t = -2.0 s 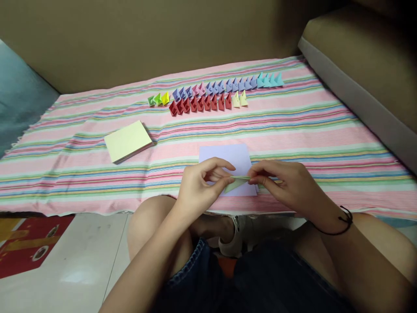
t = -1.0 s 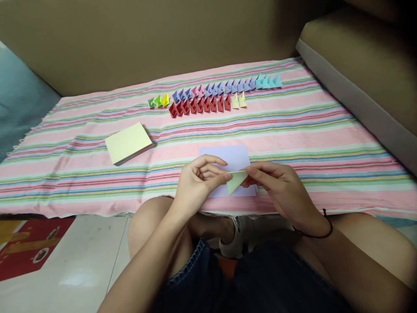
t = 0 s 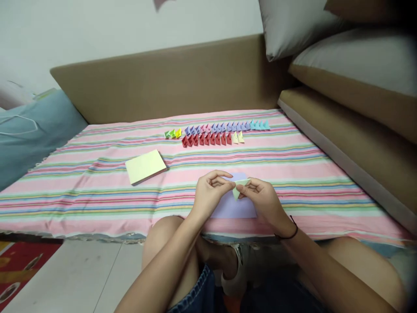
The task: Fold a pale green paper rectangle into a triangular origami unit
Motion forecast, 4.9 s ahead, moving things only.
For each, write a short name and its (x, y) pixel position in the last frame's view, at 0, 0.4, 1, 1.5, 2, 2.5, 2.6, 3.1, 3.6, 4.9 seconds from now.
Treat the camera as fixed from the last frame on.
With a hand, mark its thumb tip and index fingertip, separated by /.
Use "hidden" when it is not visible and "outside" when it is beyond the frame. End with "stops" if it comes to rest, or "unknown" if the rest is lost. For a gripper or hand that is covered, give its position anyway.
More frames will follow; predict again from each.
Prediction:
pale green folded paper: (238, 189) (236, 170) (232, 170) (233, 179) (235, 183) (237, 186) (238, 185) (233, 184) (237, 183) (237, 184)
left hand: (237, 184)/(233, 178) (236, 166)/(231, 159) (234, 173)/(228, 163) (236, 181)/(237, 179) (235, 182)/(237, 185) (232, 184)/(241, 184) (238, 187)/(239, 181) (237, 187)/(235, 178) (240, 185)/(236, 181) (239, 180)/(238, 181)
right hand: (235, 188)/(241, 193) (233, 173)/(230, 182) (237, 176)/(234, 181) (239, 179)/(237, 183) (242, 181)/(237, 186) (243, 183)/(241, 188) (244, 183)/(242, 188) (240, 183)/(236, 186) (248, 180)/(244, 183) (240, 183)/(240, 184)

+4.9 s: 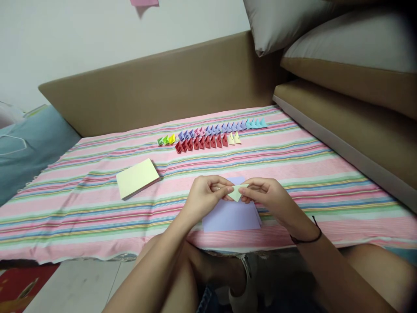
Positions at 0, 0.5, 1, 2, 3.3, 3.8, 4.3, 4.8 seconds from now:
pale green folded paper: (235, 193) (237, 185) (235, 184) (237, 184) (235, 187) (239, 195) (238, 190) (240, 194)
left hand: (237, 189)/(235, 190) (236, 187)/(233, 180) (234, 183)/(233, 174) (234, 185)/(237, 170) (248, 199)/(236, 194) (254, 203)/(243, 201) (242, 187)/(241, 195) (241, 187)/(239, 189)
right hand: (238, 192)/(238, 192) (243, 184)/(239, 180) (241, 187)/(236, 177) (248, 186)/(240, 180) (238, 191)/(240, 187) (239, 190)/(241, 193) (241, 189)/(241, 185) (241, 191)/(242, 191)

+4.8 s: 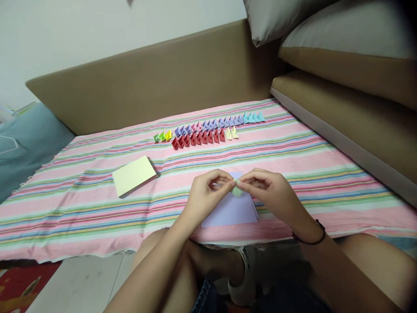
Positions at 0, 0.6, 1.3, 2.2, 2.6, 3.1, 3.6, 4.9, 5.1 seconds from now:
pale green folded paper: (237, 189) (235, 186) (238, 186) (241, 178) (239, 182) (242, 186) (242, 182) (236, 187) (237, 187)
left hand: (237, 182)/(235, 184) (238, 181)/(236, 183) (239, 180)/(237, 181) (240, 189)/(234, 180) (233, 191)/(237, 194) (234, 193)/(237, 194) (240, 190)/(232, 191) (238, 190)/(229, 185) (236, 188)/(228, 186)
right hand: (237, 186)/(238, 186) (239, 183)/(235, 183) (242, 180)/(239, 183) (259, 168)/(255, 169) (253, 188)/(230, 181) (257, 189)/(249, 184) (251, 191)/(254, 188) (241, 190)/(249, 185) (245, 191)/(251, 185)

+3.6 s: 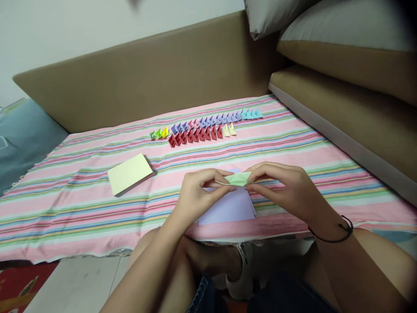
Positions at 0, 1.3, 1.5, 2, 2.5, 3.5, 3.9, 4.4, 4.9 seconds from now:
pale green folded paper: (238, 179) (232, 184) (233, 185) (233, 183) (231, 184) (228, 186) (230, 185) (234, 184) (234, 179)
left hand: (236, 188)/(228, 188) (234, 188)/(225, 182) (232, 186)/(224, 184) (231, 183)/(219, 185) (237, 189)/(231, 184) (234, 188)/(228, 185) (234, 191)/(231, 187) (225, 188)/(227, 188) (227, 176)/(222, 175)
right hand: (247, 188)/(250, 185) (237, 188)/(246, 182) (242, 188)/(248, 183) (239, 187)/(250, 185) (235, 190)/(236, 174) (239, 176)/(234, 175) (233, 189)/(233, 175) (237, 186)/(238, 174) (239, 183)/(239, 170)

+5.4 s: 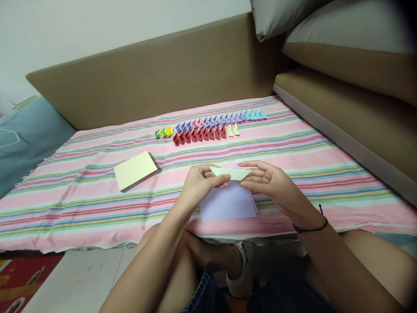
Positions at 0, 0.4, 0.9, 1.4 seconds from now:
left hand: (237, 178)/(229, 174) (239, 179)/(233, 173) (238, 176)/(235, 176) (234, 169)/(233, 173)

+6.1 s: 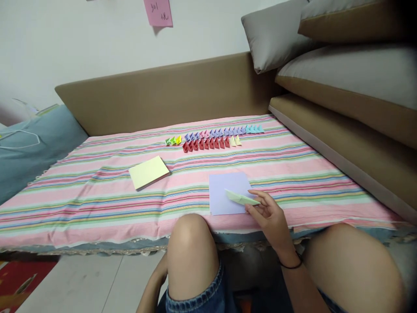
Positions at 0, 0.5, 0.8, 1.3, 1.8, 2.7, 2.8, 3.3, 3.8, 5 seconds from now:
pale green folded paper: (242, 199) (241, 199) (230, 189) (231, 184) (237, 188) (237, 192) (236, 193) (234, 196) (232, 197) (236, 196)
right hand: (247, 205)/(249, 192) (246, 205)/(248, 192) (236, 196)/(239, 186) (237, 193)/(230, 187) (242, 185)/(239, 185) (242, 191)/(237, 189) (241, 192)/(236, 190) (238, 194)/(233, 191) (238, 195)/(232, 192) (239, 197)/(235, 194)

